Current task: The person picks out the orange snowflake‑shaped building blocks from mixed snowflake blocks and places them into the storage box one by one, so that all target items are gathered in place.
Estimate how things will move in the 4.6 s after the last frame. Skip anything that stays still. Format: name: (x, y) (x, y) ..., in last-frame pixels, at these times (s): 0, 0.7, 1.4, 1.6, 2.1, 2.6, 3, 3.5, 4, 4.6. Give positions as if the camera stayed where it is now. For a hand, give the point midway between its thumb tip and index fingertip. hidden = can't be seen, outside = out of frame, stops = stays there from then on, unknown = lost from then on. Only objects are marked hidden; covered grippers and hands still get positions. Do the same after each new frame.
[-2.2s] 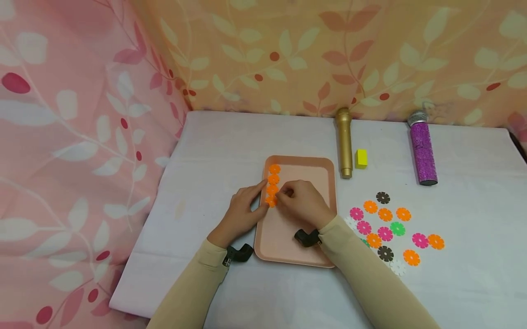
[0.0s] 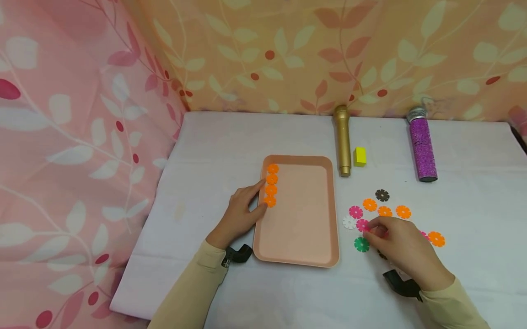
orange snowflake block: hidden (374, 237) (369, 233) (364, 227) (343, 214) (317, 207) (296, 206) (278, 208) (270, 211) (269, 213)
right hand: (365, 236) (373, 242) (371, 234) (367, 230) (348, 214) (321, 208) (299, 208) (280, 208) (273, 210) (273, 214)

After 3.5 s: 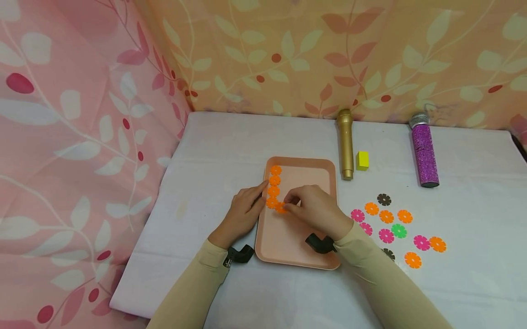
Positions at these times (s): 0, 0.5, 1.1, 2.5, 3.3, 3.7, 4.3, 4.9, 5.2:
orange snowflake block: (281, 208) (273, 211) stops
right hand: (283, 209) (276, 211) (275, 215) (276, 213) (307, 210) (339, 205) (373, 210) stops

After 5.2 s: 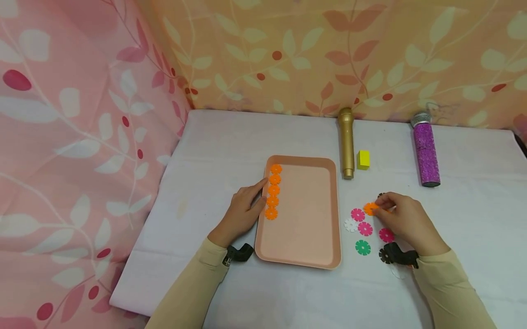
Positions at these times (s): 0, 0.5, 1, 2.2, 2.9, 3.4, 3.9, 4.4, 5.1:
orange snowflake block: (371, 208) (365, 206) (355, 198) (304, 206) (278, 218) (271, 224) stops
right hand: (375, 211) (370, 206) (358, 198) (308, 208) (283, 220) (276, 225) stops

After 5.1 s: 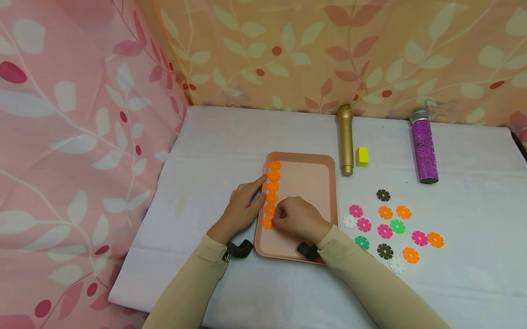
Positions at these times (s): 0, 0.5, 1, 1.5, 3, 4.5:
right hand: (276, 223) (277, 220) (292, 218) (321, 213) (391, 213) (386, 212)

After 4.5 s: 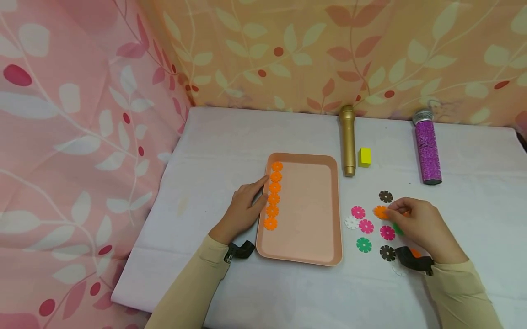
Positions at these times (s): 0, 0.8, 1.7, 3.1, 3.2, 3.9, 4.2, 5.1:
orange snowflake block: (381, 212) (351, 193) (305, 197) (281, 235) (279, 236) (269, 239) stops
right hand: (389, 213) (356, 195) (311, 199) (286, 237) (286, 240) stops

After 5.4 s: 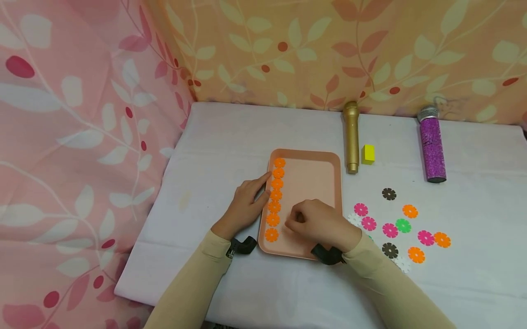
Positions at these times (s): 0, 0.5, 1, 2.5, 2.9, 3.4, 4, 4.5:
orange snowflake block: (410, 211) (410, 211) hidden (410, 211) (401, 207) (387, 199) (362, 184) (343, 175)
right hand: (291, 228) (318, 215) (355, 201) (414, 214) (406, 207) (394, 200) (366, 184) (347, 176)

